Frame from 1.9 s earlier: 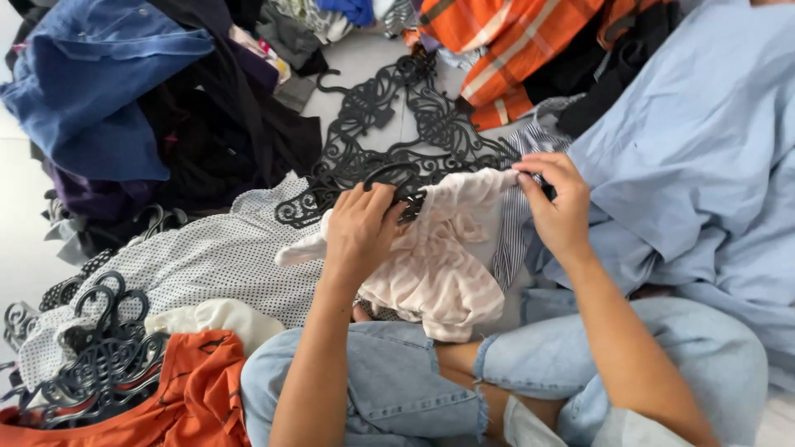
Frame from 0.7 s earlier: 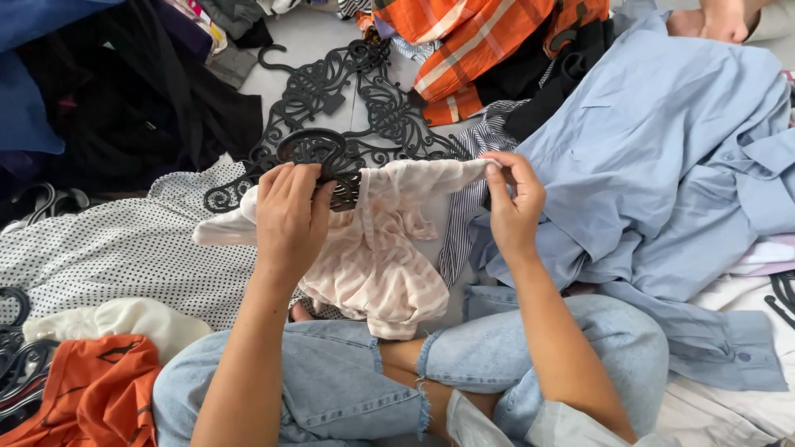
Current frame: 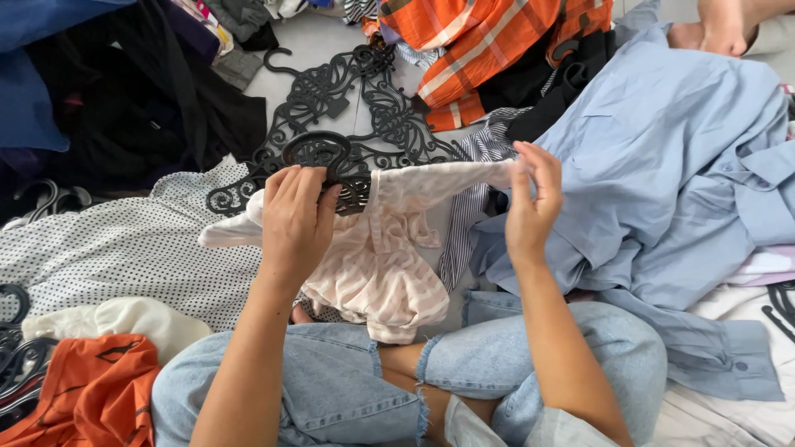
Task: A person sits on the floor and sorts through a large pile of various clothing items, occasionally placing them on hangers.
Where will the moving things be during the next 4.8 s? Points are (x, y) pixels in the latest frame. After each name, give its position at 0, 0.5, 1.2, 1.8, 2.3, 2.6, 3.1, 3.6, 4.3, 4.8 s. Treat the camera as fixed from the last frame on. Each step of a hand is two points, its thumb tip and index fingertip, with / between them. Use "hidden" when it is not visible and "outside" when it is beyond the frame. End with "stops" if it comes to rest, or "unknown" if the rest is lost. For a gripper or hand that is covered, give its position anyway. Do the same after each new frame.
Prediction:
pink and white striped top: (375, 258) (371, 259) (364, 265) (368, 270) (358, 256) (356, 252) (354, 251) (365, 216) (330, 277) outside
ornate black hanger: (348, 192) (348, 193) (364, 187) (379, 197) (405, 179) (415, 173) (429, 158) (470, 130) (442, 139) (134, 288)
left hand: (337, 184)/(329, 187) (336, 184)/(329, 186) (344, 187)/(334, 178) (357, 197)/(352, 187) (301, 213)/(288, 165) (277, 192)/(273, 174) (232, 181)/(236, 177) (365, 210)/(330, 196) (420, 324)/(430, 298) unknown
right hand: (519, 161)/(513, 149) (509, 163)/(502, 159) (480, 173)/(477, 161) (434, 197)/(438, 181) (476, 175)/(475, 173) (488, 171)/(489, 169) (510, 168)/(509, 165) (535, 166)/(534, 164) (524, 183)/(532, 179) (200, 309)/(193, 291)

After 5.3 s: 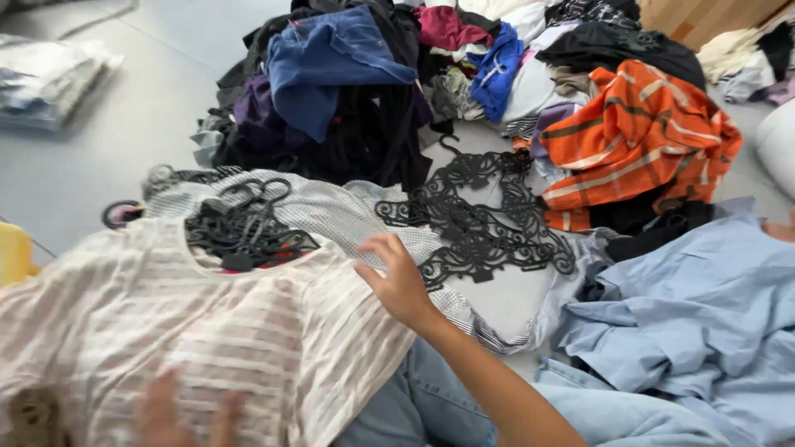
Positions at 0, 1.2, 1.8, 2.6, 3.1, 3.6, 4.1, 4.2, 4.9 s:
pink and white striped top: (199, 341) (405, 275) stops
light blue shirt: (689, 310) (689, 310) (689, 310) (689, 310) (689, 310) (741, 305) (729, 296) (725, 290) (737, 300)
ornate black hanger: (478, 255) (478, 255) (478, 255) (476, 258) (482, 231) (488, 232) (487, 242) (486, 243) (476, 231)
left hand: (251, 415)/(203, 382) (501, 244)/(483, 229) (490, 266)/(477, 255) (452, 281)/(442, 256) (463, 257)/(450, 240) (463, 263)/(456, 240) (467, 273)/(452, 233) (468, 271)/(450, 231) (453, 251)/(449, 212)
right hand: (356, 260)/(357, 243) (518, 312)/(523, 305) (540, 303)/(548, 291) (531, 303)/(539, 300) (719, 300)/(743, 298) (682, 315)/(698, 323) (565, 314)/(567, 308) (566, 312)/(562, 297) (604, 294)/(618, 322)

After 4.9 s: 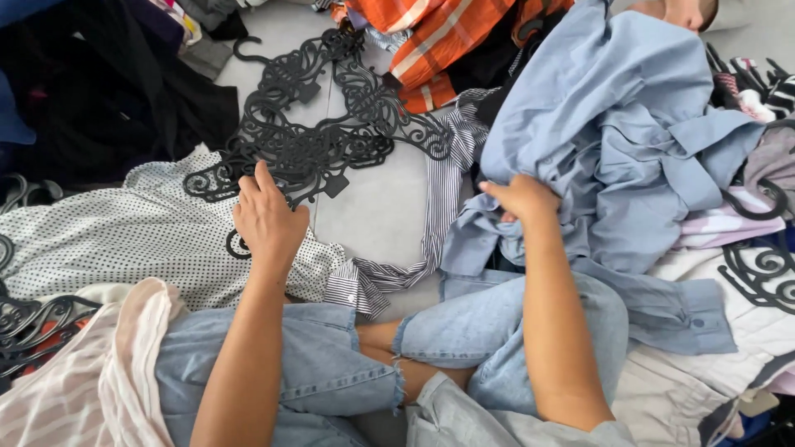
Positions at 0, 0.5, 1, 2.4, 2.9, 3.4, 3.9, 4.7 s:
light blue shirt: (602, 143) (588, 147) (584, 153) stops
dark pinstriped shirt: (410, 271) (410, 271) (404, 259) (419, 218) stops
white shorts with gray trim: (708, 360) (708, 360) (708, 360) (763, 327) (739, 357) (742, 405) (687, 432) (733, 378)
ornate black hanger: (311, 174) (327, 183) (329, 180) (333, 186) (334, 189) (333, 190) (335, 190) (353, 200)
left hand: (291, 214)/(257, 169) (312, 227)/(281, 187) (313, 227)/(283, 189) (324, 238)/(288, 211) (326, 242)/(289, 210) (326, 237)/(289, 210) (324, 234)/(292, 208) (323, 238)/(308, 204)
right hand: (474, 187)/(500, 206) (432, 230)/(426, 214) (413, 253)/(411, 242) (709, 344)/(747, 348) (646, 331)/(682, 343) (646, 371)/(634, 370) (557, 348)/(554, 366) (646, 307)/(661, 325)

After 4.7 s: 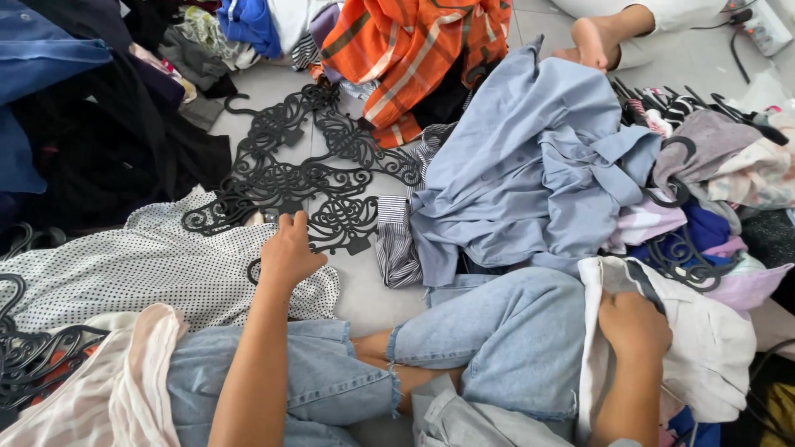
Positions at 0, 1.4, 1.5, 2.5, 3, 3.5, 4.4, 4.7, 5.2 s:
white shorts with gray trim: (677, 335) (640, 299) stops
stack of clothes with orange plaid shirt: (410, 56) (410, 56) outside outside (499, 13) (452, 66) (461, 55) (450, 66) (450, 66)
ornate black hanger: (342, 223) (339, 238) (339, 238) (339, 238) (339, 238) (339, 238) (339, 238) (352, 235) (376, 223)
left hand: (317, 257)/(302, 227) (312, 110)/(307, 121) (318, 67)/(315, 79) (389, 43)/(383, 52) (434, 165)/(427, 173) (363, 282)/(346, 256) (342, 270)/(329, 222) (343, 233)/(334, 229) (305, 193)/(305, 200)
right hand: (601, 287)/(618, 305) (391, 246)/(405, 236) (388, 246)/(404, 235) (387, 237)/(402, 235) (387, 243)/(398, 236) (395, 215)/(407, 197) (466, 160)/(497, 134) (395, 212)/(404, 172) (413, 217)/(414, 211)

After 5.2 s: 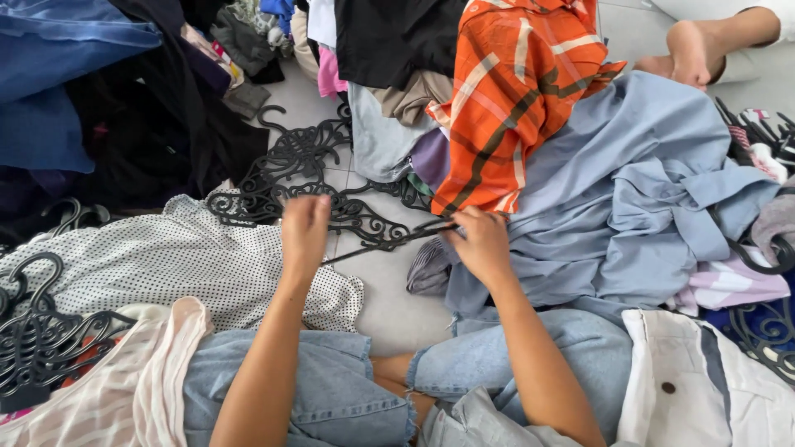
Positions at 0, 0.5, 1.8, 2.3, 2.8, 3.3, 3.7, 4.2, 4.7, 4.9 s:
ornate black hanger: (404, 236) (482, 142) (423, 205) (432, 196) (410, 213) (407, 220) (422, 210) (412, 211) stops
ornate black hanger: (304, 201) (310, 201) (404, 181) (423, 186) (398, 206) (395, 214) (414, 198) (405, 199) stops
ornate black hanger: (404, 192) (404, 192) (404, 192) (374, 197) (370, 206) (383, 221) (403, 220) (399, 213) stops
ornate black hanger: (301, 147) (301, 147) (301, 147) (301, 147) (301, 147) (301, 147) (301, 147) (297, 151) (307, 169) (290, 161)
left hand: (332, 202)/(331, 208) (323, 235)/(317, 207) (351, 209)/(309, 170) (349, 236)/(339, 227) (350, 251)/(347, 237) (349, 244)/(356, 239) (351, 240)/(367, 236) (313, 189)/(296, 163) (336, 195)/(311, 167) (313, 181)/(291, 150)
right hand: (443, 236)/(446, 230) (478, 199)/(471, 197) (441, 224)/(453, 184) (461, 216)/(461, 198) (439, 224)/(438, 217) (430, 229)/(436, 224) (421, 237)/(418, 215) (428, 231)/(442, 201) (426, 229)/(431, 204) (429, 228)/(433, 205)

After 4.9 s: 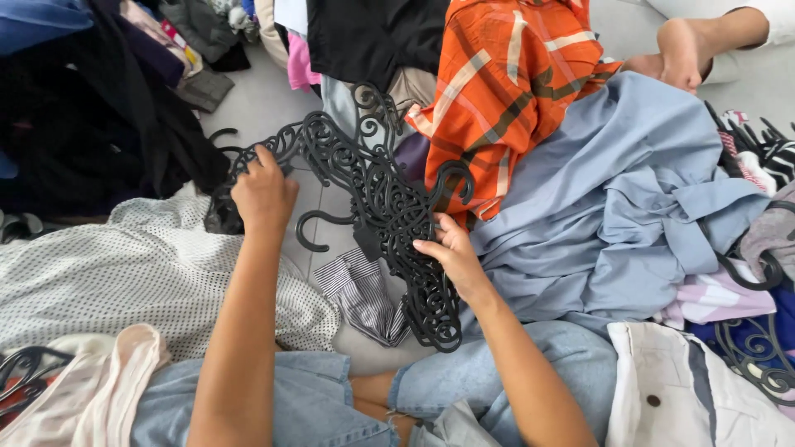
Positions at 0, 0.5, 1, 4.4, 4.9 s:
ornate black hanger: (397, 217) (418, 230) (468, 423) hidden hidden
ornate black hanger: (389, 207) (409, 217) (458, 406) hidden hidden
ornate black hanger: (380, 223) (399, 180) (436, 373) hidden hidden
ornate black hanger: (261, 159) (284, 185) outside hidden hidden
left hand: (285, 185)/(260, 151) (278, 247)/(282, 248) outside/(433, 428) outside outside
right hand: (414, 243)/(417, 216) (430, 268)/(425, 239) (500, 437)/(488, 378) unknown

